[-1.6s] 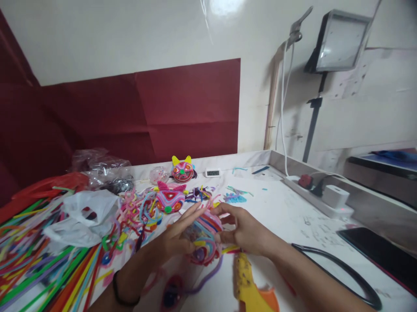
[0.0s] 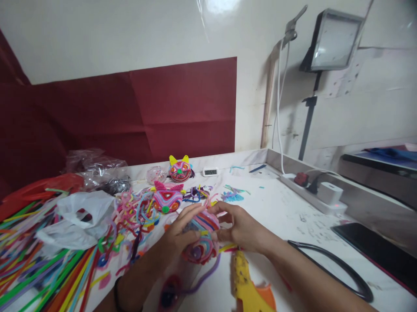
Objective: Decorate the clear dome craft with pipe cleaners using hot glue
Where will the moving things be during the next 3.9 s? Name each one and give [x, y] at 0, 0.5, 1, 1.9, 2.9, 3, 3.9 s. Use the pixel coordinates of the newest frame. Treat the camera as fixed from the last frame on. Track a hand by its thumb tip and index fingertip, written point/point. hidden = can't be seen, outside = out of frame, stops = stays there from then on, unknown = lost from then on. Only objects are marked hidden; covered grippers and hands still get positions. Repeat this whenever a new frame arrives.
left hand: [199, 234]/[205, 208] [202, 232]/[205, 211] [201, 232]/[206, 216] [201, 233]/[208, 213] [197, 225]/[207, 212] [198, 225]/[208, 212] [201, 223]/[211, 211]

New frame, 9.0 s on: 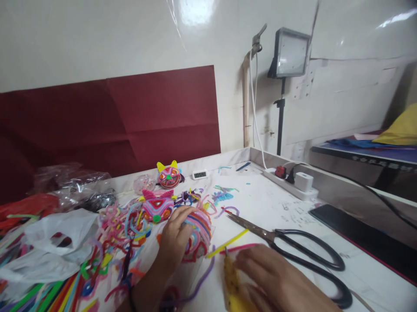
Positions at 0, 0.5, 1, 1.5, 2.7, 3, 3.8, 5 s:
left hand: [188, 226]/[197, 212] [188, 226]/[198, 211] [189, 229]/[199, 213] [190, 228]/[200, 212] [192, 225]/[201, 209] [194, 228]/[200, 206] [192, 251]/[193, 205] [191, 226]/[192, 203]

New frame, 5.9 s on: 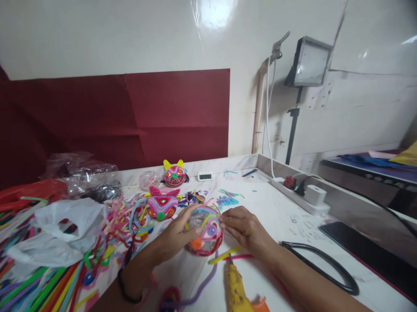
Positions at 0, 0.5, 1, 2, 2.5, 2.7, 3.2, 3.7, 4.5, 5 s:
left hand: [200, 228]/[200, 205] [200, 227]/[201, 205] [200, 228]/[201, 206] [205, 262]/[200, 206] [204, 251]/[203, 206] [204, 249]/[202, 207] [206, 248]/[206, 207] [206, 247]/[203, 207] stops

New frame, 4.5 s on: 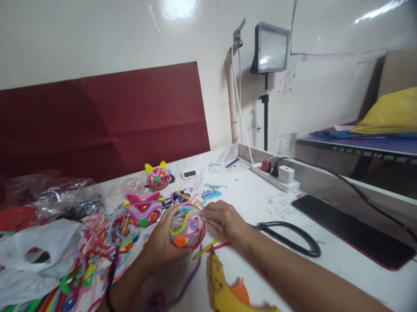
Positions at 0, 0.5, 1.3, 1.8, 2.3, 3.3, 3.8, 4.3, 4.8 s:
right hand: [201, 218]/[198, 221] [201, 218]/[198, 220] [202, 219]/[198, 221] [203, 219]/[198, 222] [202, 220]/[198, 222] [201, 220]/[197, 222] [201, 217]/[195, 217] [202, 215]/[195, 215] [199, 213]/[198, 211]

